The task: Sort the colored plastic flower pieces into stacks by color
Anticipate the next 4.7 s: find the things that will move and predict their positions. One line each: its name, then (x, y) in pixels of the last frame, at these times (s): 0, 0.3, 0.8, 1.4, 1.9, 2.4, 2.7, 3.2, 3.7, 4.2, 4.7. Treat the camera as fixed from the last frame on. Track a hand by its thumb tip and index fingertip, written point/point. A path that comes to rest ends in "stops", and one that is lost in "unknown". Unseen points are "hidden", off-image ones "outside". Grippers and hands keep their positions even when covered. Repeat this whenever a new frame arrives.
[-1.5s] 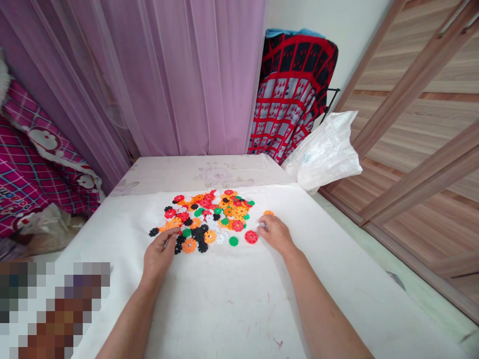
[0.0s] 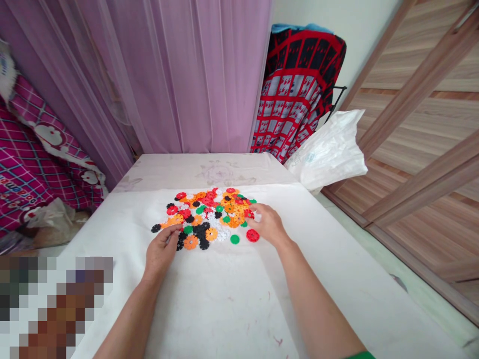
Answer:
red flower piece: (249, 213) (253, 231) (253, 234) stops
left hand: (177, 232)/(180, 227) (177, 232)/(181, 227) (176, 232)/(181, 227) (177, 231)/(181, 227) (176, 232)/(181, 227) (176, 232)/(180, 227) (176, 231)/(180, 227) (181, 228)/(165, 220) (184, 203)/(171, 197) (208, 214)/(204, 200) (203, 233)/(197, 212)
right hand: (249, 220)/(248, 211) (255, 236)/(249, 223) (254, 241)/(246, 231) (253, 241)/(247, 233) (253, 240)/(246, 236) (251, 240)/(245, 234) (252, 234)/(248, 231) (253, 231)/(251, 232) (258, 227)/(255, 228) (257, 208)/(256, 200) (207, 212)/(204, 204)

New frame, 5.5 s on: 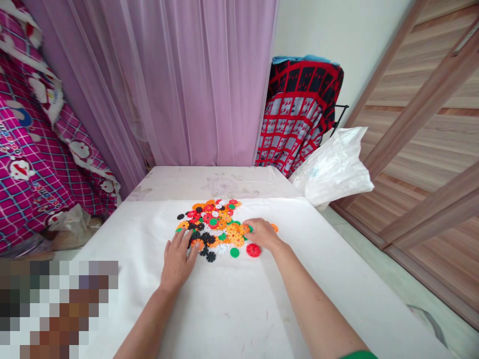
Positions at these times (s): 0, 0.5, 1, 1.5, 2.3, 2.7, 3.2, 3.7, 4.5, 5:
orange flower piece: (245, 229) (247, 232) (263, 218) (273, 226) (267, 227) (273, 227) (273, 227) (273, 227) hidden hidden
orange flower piece: hidden hidden hidden hidden (239, 242) (238, 239) (267, 223) (281, 221) (275, 223) (272, 225)
left hand: (195, 242)/(192, 231) (192, 241)/(191, 231) (192, 242)/(193, 232) (184, 236)/(183, 227) (185, 236)/(185, 228) (184, 237)/(185, 227) (215, 247)/(198, 229) (248, 228)/(236, 213) (211, 245)/(212, 232) (203, 242)/(197, 226)
right hand: (248, 234)/(241, 226) (253, 232)/(247, 227) (261, 224)/(259, 217) (273, 229)/(272, 225) (259, 227)/(260, 229) (235, 245)/(240, 240) (262, 225)/(265, 224) (276, 224)/(279, 222) (269, 226)/(266, 227) (261, 237)/(260, 235)

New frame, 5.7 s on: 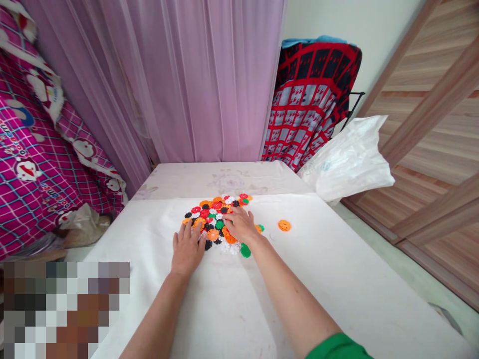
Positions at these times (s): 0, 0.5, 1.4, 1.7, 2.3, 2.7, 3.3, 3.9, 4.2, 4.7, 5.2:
orange flower piece: hidden (244, 232) (246, 230) (291, 218) (285, 224) (285, 225) (284, 225) hidden hidden hidden hidden
orange flower piece: hidden hidden hidden (255, 239) (255, 239) (255, 239) (254, 236) (286, 222) (285, 224) stops
left hand: (203, 235)/(200, 224) (217, 240)/(223, 227) (207, 248)/(211, 238) (207, 247)/(209, 237) stops
right hand: (224, 224)/(219, 222) (264, 220)/(254, 218) (245, 234)/(245, 225) (287, 221)/(291, 212) (284, 226)/(284, 217) (283, 226)/(284, 217) (254, 242)/(256, 233) (286, 223)/(286, 218) (286, 225)/(285, 220) (286, 228)/(284, 219) (254, 233)/(252, 228)

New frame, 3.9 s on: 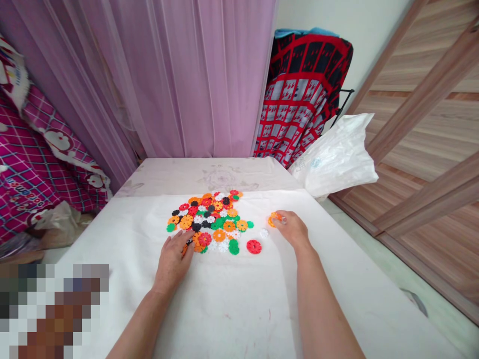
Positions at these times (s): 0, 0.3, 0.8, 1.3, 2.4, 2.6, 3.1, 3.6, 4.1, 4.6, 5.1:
orange flower piece: (242, 226) (242, 226) (242, 226) (242, 226) (273, 219) stops
green flower piece: hidden hidden (233, 244) (233, 244) (233, 244) (233, 244) (233, 244) (223, 240) (253, 216) (253, 222) (251, 222)
right hand: (275, 219)/(275, 214) (275, 221)/(274, 216) (275, 224)/(273, 215) (243, 229)/(242, 225) (275, 222)/(276, 217) (276, 221)/(276, 216) (252, 225)/(248, 225) (224, 243)/(221, 238) (256, 216)/(251, 214) (257, 220)/(251, 220) (251, 224)/(249, 226)

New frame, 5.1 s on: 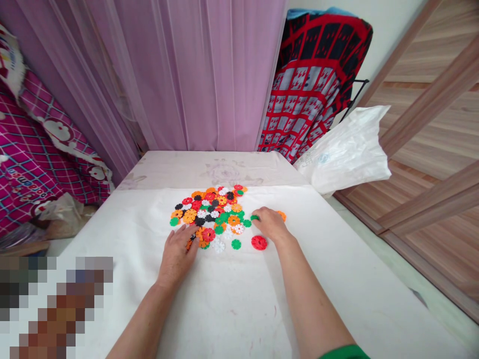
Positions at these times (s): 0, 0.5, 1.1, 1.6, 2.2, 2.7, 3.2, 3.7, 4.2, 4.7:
green flower piece: (247, 223) (247, 223) (249, 220) (255, 215) (254, 217) (254, 214) hidden hidden hidden hidden
green flower piece: hidden hidden hidden hidden hidden hidden hidden (239, 219) (239, 215) (248, 210)
right hand: (256, 219)/(253, 221) (255, 219)/(250, 215) (250, 224)/(247, 217) (256, 218)/(252, 211) (255, 219)/(251, 214) (255, 217)/(250, 213) (248, 217)/(241, 216) (247, 219)/(237, 217) (241, 218)/(241, 215) (248, 212)/(248, 209)

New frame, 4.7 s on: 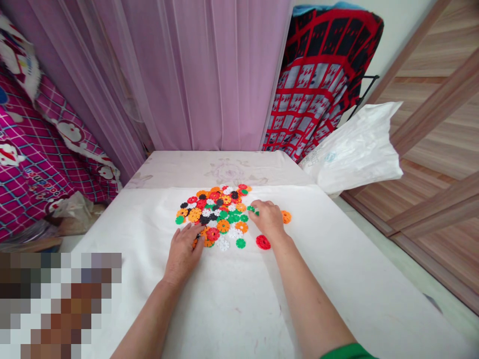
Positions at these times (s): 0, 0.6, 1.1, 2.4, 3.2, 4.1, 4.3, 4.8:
green flower piece: (244, 218) (244, 218) (244, 218) (259, 214) stops
white flower piece: (238, 234) (238, 234) (238, 234) (238, 234) (239, 233) (272, 226) (270, 227) hidden
right hand: (253, 212)/(252, 208) (261, 216)/(259, 214) (250, 218)/(245, 217) (262, 216)/(259, 214) (242, 235)/(239, 226) (278, 230)/(272, 224) (271, 226)/(265, 222) (238, 232)/(238, 225)

